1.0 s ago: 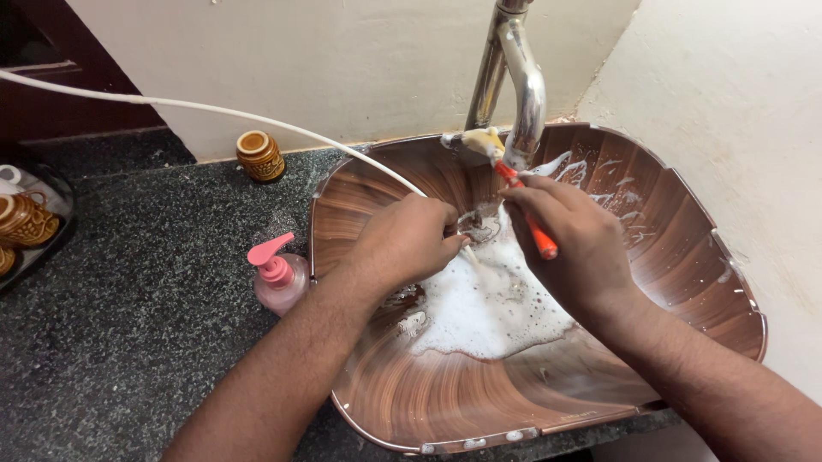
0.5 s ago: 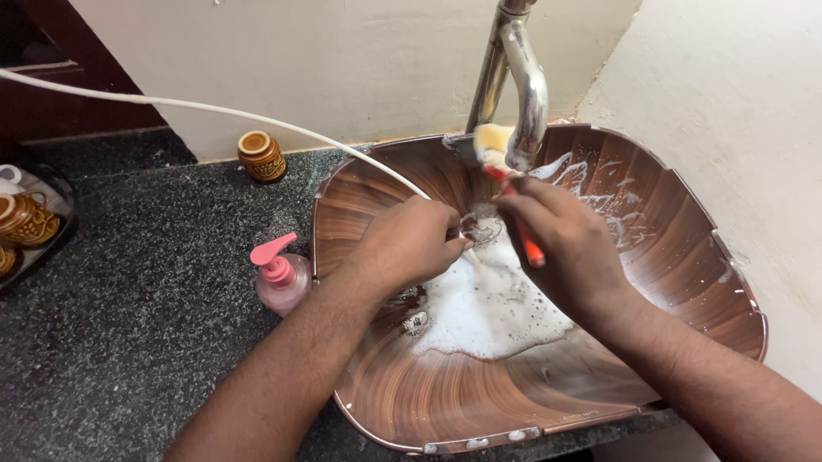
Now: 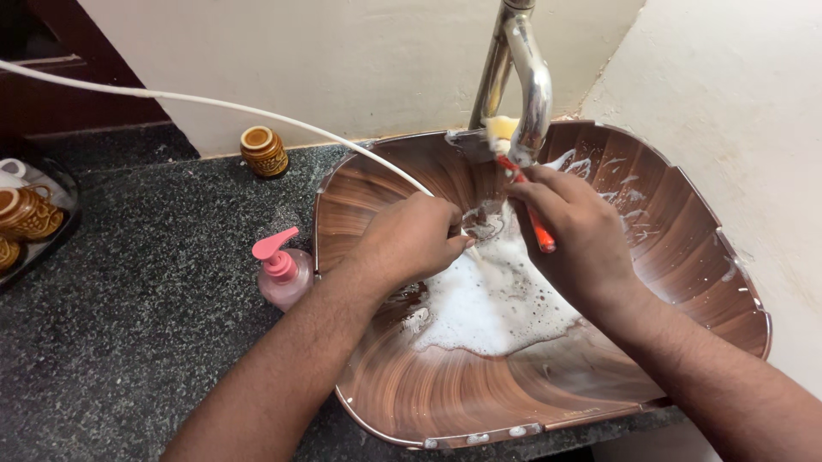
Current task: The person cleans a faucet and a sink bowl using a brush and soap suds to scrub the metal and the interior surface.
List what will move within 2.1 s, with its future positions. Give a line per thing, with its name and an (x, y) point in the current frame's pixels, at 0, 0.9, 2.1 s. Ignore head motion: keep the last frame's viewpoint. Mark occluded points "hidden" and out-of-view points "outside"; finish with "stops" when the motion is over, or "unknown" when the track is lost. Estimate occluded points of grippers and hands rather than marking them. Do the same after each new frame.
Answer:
orange-handled brush: (519, 180) (500, 190) (510, 190)

